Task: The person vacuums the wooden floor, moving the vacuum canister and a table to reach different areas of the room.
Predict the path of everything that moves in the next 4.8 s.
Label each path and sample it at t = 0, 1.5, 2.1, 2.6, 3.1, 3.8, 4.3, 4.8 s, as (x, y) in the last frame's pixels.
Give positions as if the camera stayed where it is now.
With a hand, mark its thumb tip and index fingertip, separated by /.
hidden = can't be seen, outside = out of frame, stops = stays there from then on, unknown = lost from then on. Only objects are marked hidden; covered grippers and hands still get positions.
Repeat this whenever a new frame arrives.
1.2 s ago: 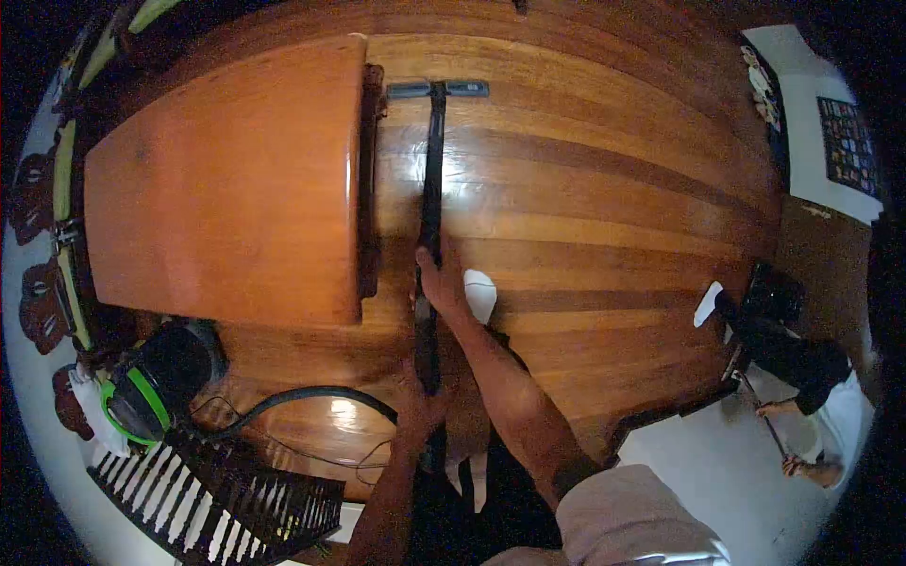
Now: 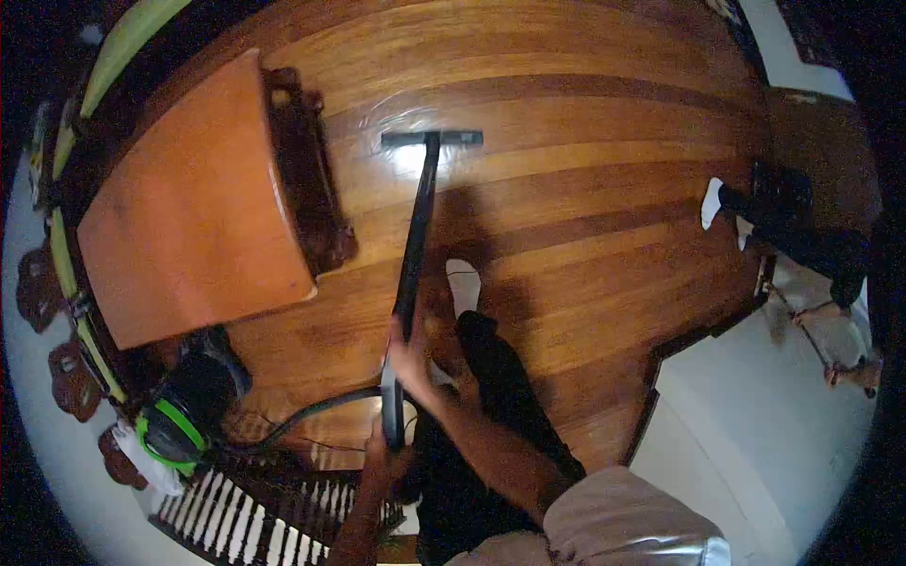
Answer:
black vacuum wand with floor nozzle: (411, 269) (369, 343) (391, 358) (380, 345) (416, 341) (410, 325) (431, 333) (265, 370)
left hand: (409, 442)/(392, 409) (395, 460)/(372, 432) (423, 489)/(401, 466) (391, 467)/(370, 438) (357, 430)/(356, 397) (289, 407)/(302, 367) (315, 381)/(336, 352) (174, 436)/(179, 411)
right hand: (396, 313)/(414, 295) (362, 355)/(369, 344) (386, 391)/(398, 368) (379, 357)/(389, 347) (410, 329)/(421, 322) (388, 328)/(399, 328) (428, 326)/(437, 333) (233, 368)/(255, 372)

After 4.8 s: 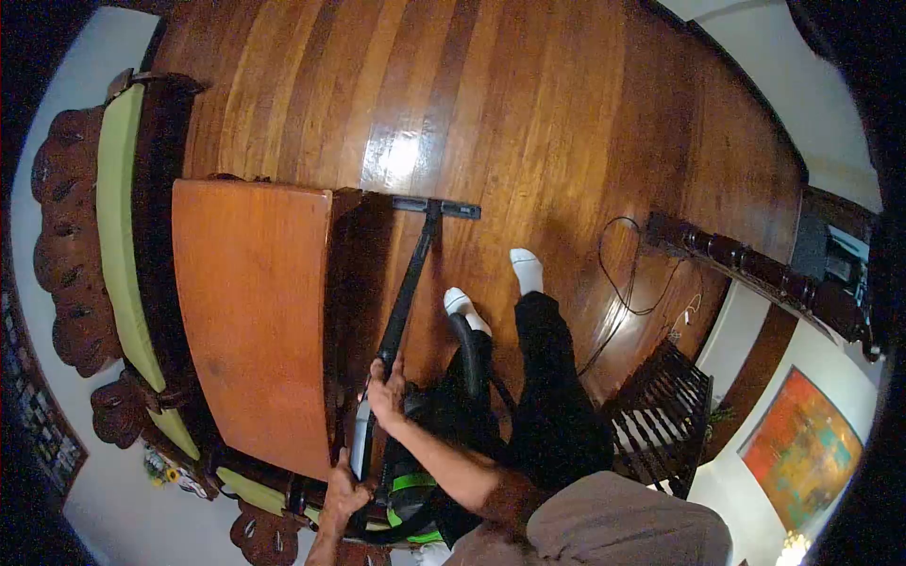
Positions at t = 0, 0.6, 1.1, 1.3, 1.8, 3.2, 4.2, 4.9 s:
black vacuum wand with floor nozzle: (396, 323) (482, 207) (488, 257) (535, 160) (574, 91) (640, 283) (690, 117) (689, 38)
left hand: (370, 475)/(354, 444) (443, 329)/(429, 299) (440, 407)/(427, 369) (489, 291)/(476, 252) (558, 183)/(553, 167) (626, 418)/(608, 393) (704, 205)/(687, 186) (700, 98)/(684, 80)
right hand: (376, 358)/(403, 345) (472, 201)/(465, 210) (476, 270)/(484, 267) (529, 161)/(528, 167) (561, 85)/(557, 95) (627, 305)/(624, 298) (680, 115)/(676, 123) (682, 32)/(680, 40)

